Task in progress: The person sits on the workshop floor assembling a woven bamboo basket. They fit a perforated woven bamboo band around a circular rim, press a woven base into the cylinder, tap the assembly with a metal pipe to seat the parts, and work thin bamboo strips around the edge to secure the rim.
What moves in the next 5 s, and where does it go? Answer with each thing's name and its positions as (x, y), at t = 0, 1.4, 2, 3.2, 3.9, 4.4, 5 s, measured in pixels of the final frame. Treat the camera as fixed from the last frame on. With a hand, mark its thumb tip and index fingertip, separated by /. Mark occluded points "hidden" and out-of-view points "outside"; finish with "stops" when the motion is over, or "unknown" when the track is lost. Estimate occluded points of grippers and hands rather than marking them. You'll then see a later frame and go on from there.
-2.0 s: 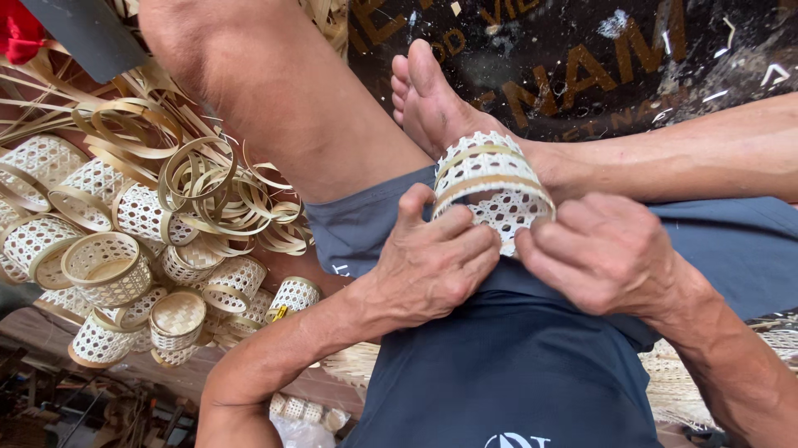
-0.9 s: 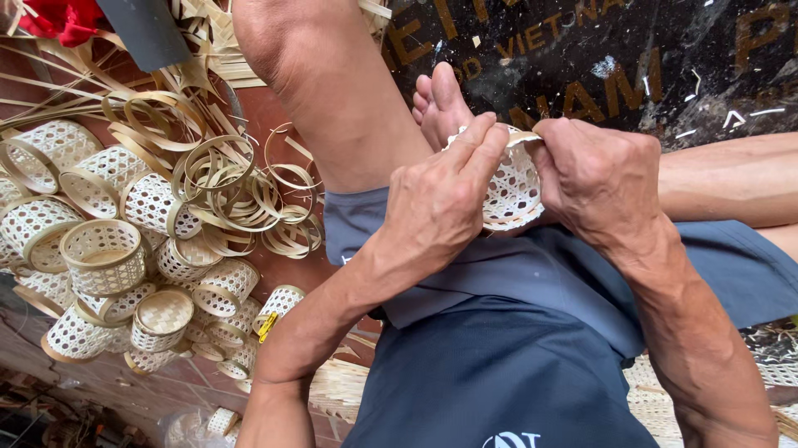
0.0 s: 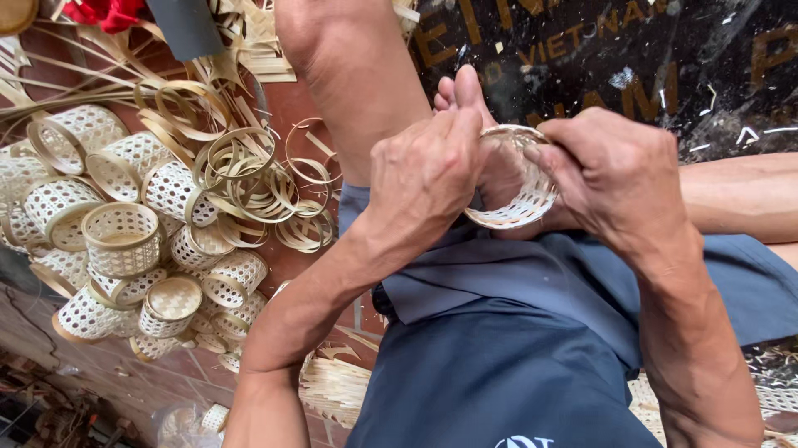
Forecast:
perforated woven bamboo cylinder: (509, 177) (515, 225) (522, 190) (534, 200) (672, 35) (666, 21) (661, 30)
left hand: (473, 132)/(480, 108) (523, 281)/(514, 260) (509, 198)/(520, 181) (518, 239)/(504, 194) outside (607, 35)/outside outside
right hand: (529, 146)/(541, 131) (549, 244)/(564, 241) (557, 196)/(561, 192) (562, 238)/(591, 211) (747, 1)/(730, 8) (724, 25)/outside (707, 6)/outside

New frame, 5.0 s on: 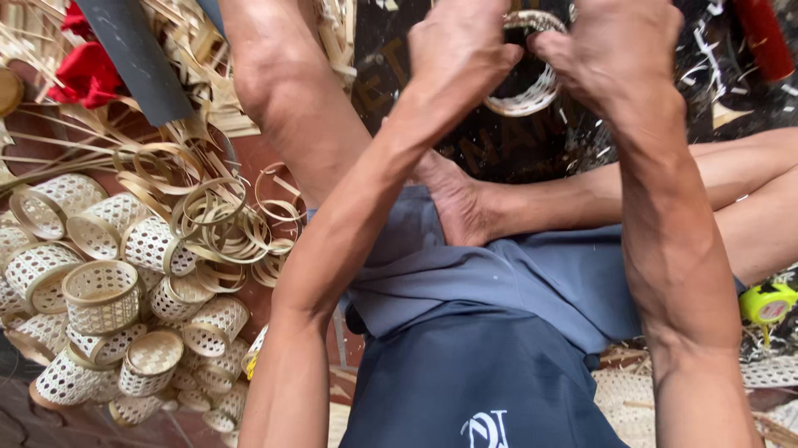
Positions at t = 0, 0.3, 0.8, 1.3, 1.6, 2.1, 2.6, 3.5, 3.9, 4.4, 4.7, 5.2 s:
perforated woven bamboo cylinder: (521, 65) (523, 60) (521, 58) (522, 64) (519, 74) (499, 76) (497, 71) (500, 71) (501, 74) (491, 79) stops
left hand: (500, 22)/outside (499, 13)/(494, 23) outside/(492, 17) outside/(499, 18) (510, 17)/(504, 32) (466, 96)/(443, 59) (468, 91)/(453, 81) (458, 39)/(453, 21) (468, 53)/(461, 28) (454, 80)/(450, 67) (451, 72)/(446, 57) (468, 44)/(462, 35)
right hand: (549, 45)/(564, 12) (568, 27)/(565, 13) (552, 23)/(562, 21) (556, 21)/(565, 19) (553, 19)/(564, 26) (546, 82)/(552, 68) (533, 83)/(543, 78) (538, 51)/(542, 35) (529, 47)/(546, 15) (531, 58)/(534, 49) (523, 38)/(524, 29) (498, 40)/(509, 34)

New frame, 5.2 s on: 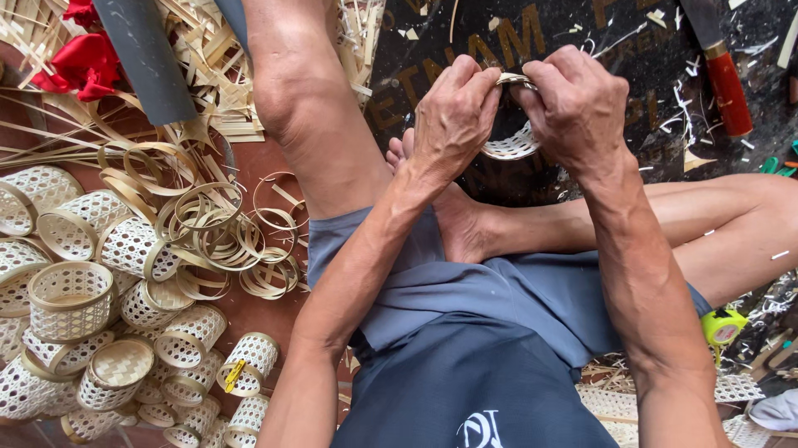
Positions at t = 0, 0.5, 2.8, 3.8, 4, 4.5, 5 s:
perforated woven bamboo cylinder: (511, 117) (521, 129) (519, 135) (534, 149) stops
left hand: (499, 85)/(495, 76) (506, 106)/(500, 83) (472, 117)/(470, 96) (504, 156)/(500, 117) (506, 161)/(496, 113) (519, 163)/(499, 112) (523, 165)/(499, 111)
right hand: (524, 83)/(535, 80) (529, 102)/(537, 85) unknown

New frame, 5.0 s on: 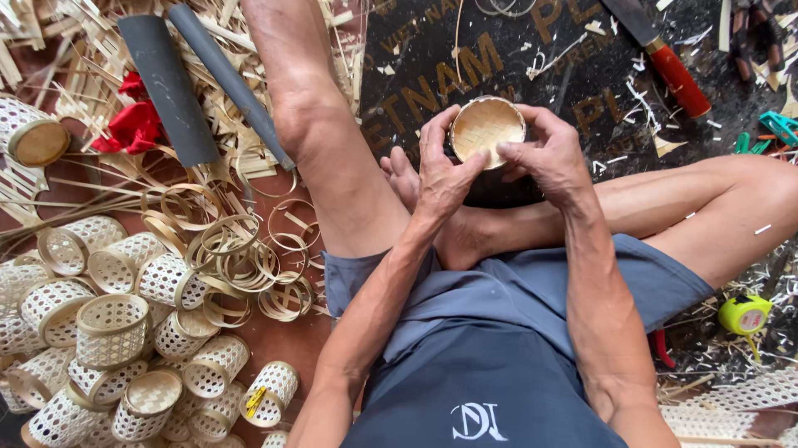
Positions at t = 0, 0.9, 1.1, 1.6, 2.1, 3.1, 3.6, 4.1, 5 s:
perforated woven bamboo cylinder: (487, 133) (482, 137) (483, 125) (494, 117) (477, 162) (429, 234) (432, 231) (434, 218) (468, 162)
round woven bamboo base: (487, 134) (481, 138) (483, 126) (493, 118) (509, 151) (443, 235) (444, 230) (434, 246) (468, 166)
left hand: (484, 154)/(456, 111) (473, 140)/(453, 103) (460, 118)/(453, 101) (470, 103)/(466, 90) (416, 152)/(431, 135) (351, 211)/(403, 159) (376, 224)/(398, 161) (382, 213)/(419, 179) (448, 157)/(443, 144)
right hand: (491, 141)/(498, 111) (491, 133)/(497, 107) (491, 132)/(519, 91) (507, 113)/(519, 88) (512, 141)/(508, 116) (470, 200)/(461, 173) (473, 206)/(464, 178) (469, 213)/(477, 172) (492, 156)/(497, 142)

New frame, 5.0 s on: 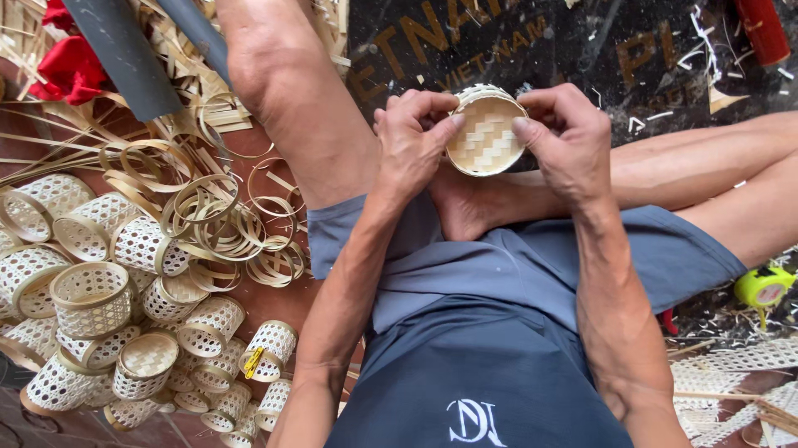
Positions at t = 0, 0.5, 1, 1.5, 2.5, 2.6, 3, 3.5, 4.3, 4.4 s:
perforated woven bamboo cylinder: (485, 129) (493, 131) (498, 125) (496, 129) (491, 127) (488, 126) (477, 101) (479, 111) stops
round woven bamboo base: (485, 137) (493, 138) (498, 129) (496, 133) (491, 130) (490, 129) (480, 104) (479, 114) stops
thin curved bamboo strip: outside outside outside outside outside outside outside (497, 200) (517, 199) (515, 202)
left hand: (459, 119)/(453, 102) (463, 133)/(457, 115) (470, 152)/(455, 125) (470, 153)/(458, 132) (464, 116)/(456, 93) (461, 119)/(452, 95) (464, 67)/(460, 66) (349, 95)/(360, 64) (355, 160)/(383, 152) (387, 195)/(411, 188)
right hand: (516, 120)/(523, 101) (524, 142)/(532, 123) (517, 150)/(534, 128) (513, 152)/(538, 121) (536, 64)/(537, 60) (531, 14)/(533, 13) outside (606, 155)/(603, 159) (691, 142)/(659, 127) (649, 171)/(628, 152)

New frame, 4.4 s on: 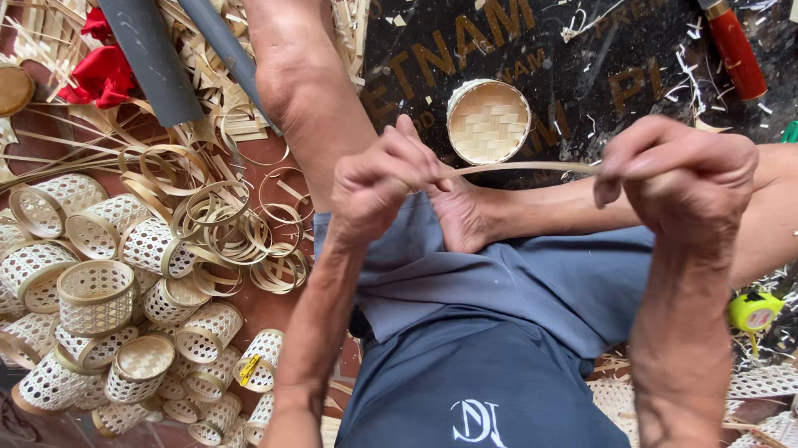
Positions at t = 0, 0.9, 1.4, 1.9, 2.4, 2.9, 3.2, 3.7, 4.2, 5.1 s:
thin curved bamboo strip: (524, 165) (493, 79) (414, 92) (428, 129) (535, 142) (516, 184) (407, 197) (349, 193) (344, 187) (522, 278)
red-handled pruning shears: (669, 336) (669, 336) (669, 336) (669, 336) (669, 336) (670, 333) (713, 365) (508, 277) (507, 276) (670, 368)
left hand: (402, 191)/(424, 187) (465, 190)/(481, 166) (445, 231)/(443, 226) (449, 190)/(449, 190) (523, 177)/(521, 171) (566, 208)/(570, 206) (515, 231)/(513, 223) (456, 246)/(452, 237) (440, 250)/(432, 242) (352, 380)/(374, 363)
right hand: (636, 180)/(618, 164) (514, 177)/(508, 161) (678, 96)/(701, 62) outside outside (664, 331)/(702, 314) (687, 339)/(716, 318) (513, 302)/(521, 243) (527, 301)/(519, 251) (708, 279)/(699, 269)

